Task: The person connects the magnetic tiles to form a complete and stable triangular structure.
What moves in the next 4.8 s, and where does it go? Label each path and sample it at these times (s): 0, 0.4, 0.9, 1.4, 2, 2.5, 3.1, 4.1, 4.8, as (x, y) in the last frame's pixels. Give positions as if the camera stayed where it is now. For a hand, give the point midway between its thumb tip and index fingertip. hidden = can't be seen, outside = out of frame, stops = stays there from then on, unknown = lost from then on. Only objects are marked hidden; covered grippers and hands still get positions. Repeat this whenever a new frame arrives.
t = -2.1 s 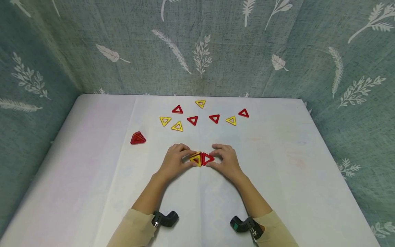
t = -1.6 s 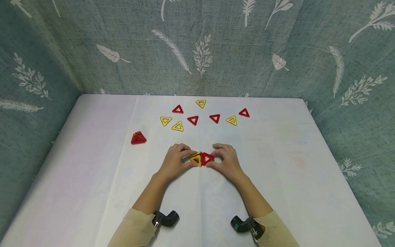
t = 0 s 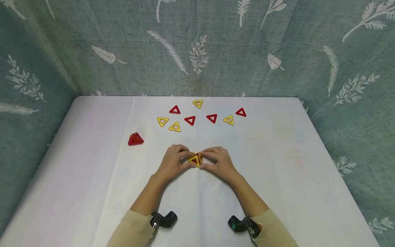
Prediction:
red and yellow magnetic tile assembly: (196, 160) (196, 159) (196, 159) (196, 159) (191, 160) (184, 161) (168, 162) (136, 158) (131, 154)
left hand: (189, 160) (189, 160) (188, 161) (188, 161) (183, 161) (175, 162) (159, 165) (127, 161) (120, 157)
right hand: (195, 160) (196, 159) (196, 160) (196, 159) (190, 160) (183, 161) (168, 162) (138, 158) (135, 157)

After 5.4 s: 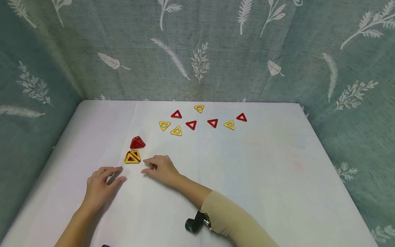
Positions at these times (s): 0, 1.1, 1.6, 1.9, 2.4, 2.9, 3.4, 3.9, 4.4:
yellow triangular magnetic tile: (177, 131) (177, 131) (177, 131) (177, 131) (177, 131) (177, 131) (177, 131) (178, 136) (184, 141)
yellow triangular magnetic tile: (230, 125) (230, 125) (230, 125) (230, 125) (230, 125) (230, 125) (230, 125) (229, 131) (224, 139)
left hand: (120, 171) (152, 165) (163, 153) (168, 144) (172, 132) (173, 131) (173, 131) (175, 135) (181, 141)
right hand: (139, 166) (170, 158) (188, 148) (198, 144) (208, 137) (220, 128) (222, 124) (222, 128) (217, 137)

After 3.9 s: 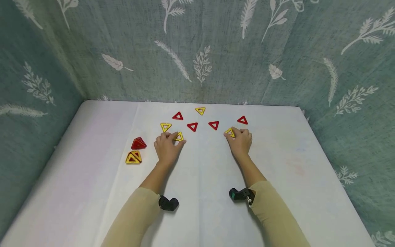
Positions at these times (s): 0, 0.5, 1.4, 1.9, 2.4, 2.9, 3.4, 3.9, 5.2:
yellow triangular magnetic tile: (179, 137) (186, 143) (194, 157) (195, 159) (196, 160) (193, 163) (191, 163) (188, 162) (188, 161)
yellow triangular magnetic tile: (230, 133) (226, 141) (212, 153) (208, 158) (205, 160) (202, 162) (199, 163) (198, 161) (197, 160)
left hand: (177, 136) (183, 142) (192, 157) (191, 159) (192, 160) (194, 162) (192, 162) stops
right hand: (223, 130) (218, 139) (205, 152) (202, 157) (199, 160) (196, 162) (197, 157) (195, 143) (189, 127)

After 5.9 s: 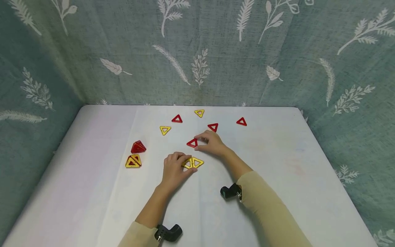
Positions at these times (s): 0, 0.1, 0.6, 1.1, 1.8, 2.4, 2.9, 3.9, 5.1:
red triangular magnetic tile: (193, 143) (193, 145) (198, 150) (199, 154) (199, 154) (198, 154) (199, 155) (198, 154) (196, 152)
red triangular magnetic tile: (214, 127) (214, 127) (214, 127) (214, 127) (214, 127) (214, 127) (214, 127) (213, 130) (215, 147)
right hand: (190, 143) (191, 144) (195, 150) (197, 153) (198, 153) (205, 141) (210, 129) (209, 130) (211, 147)

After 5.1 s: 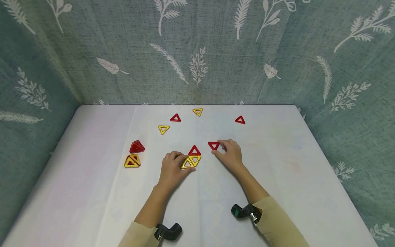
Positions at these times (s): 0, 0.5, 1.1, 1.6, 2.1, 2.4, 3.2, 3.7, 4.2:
yellow triangular magnetic tile: (188, 163) (189, 164) (190, 164) (190, 164) (195, 169) (194, 169) (192, 170) (193, 173) (192, 175)
red triangular magnetic tile: (194, 151) (194, 152) (194, 151) (194, 151) (194, 154) (194, 154) (193, 154) (192, 156) (192, 159)
red triangular magnetic tile: (214, 145) (214, 152) (209, 157) (207, 160) (207, 161) (206, 161) (205, 162) stops
left hand: (187, 162) (186, 163) (187, 163) (187, 162) (187, 164) (184, 157) (188, 154) (186, 156) (185, 163)
right hand: (209, 146) (209, 152) (205, 158) (203, 161) (204, 161) (204, 161) (202, 163) stops

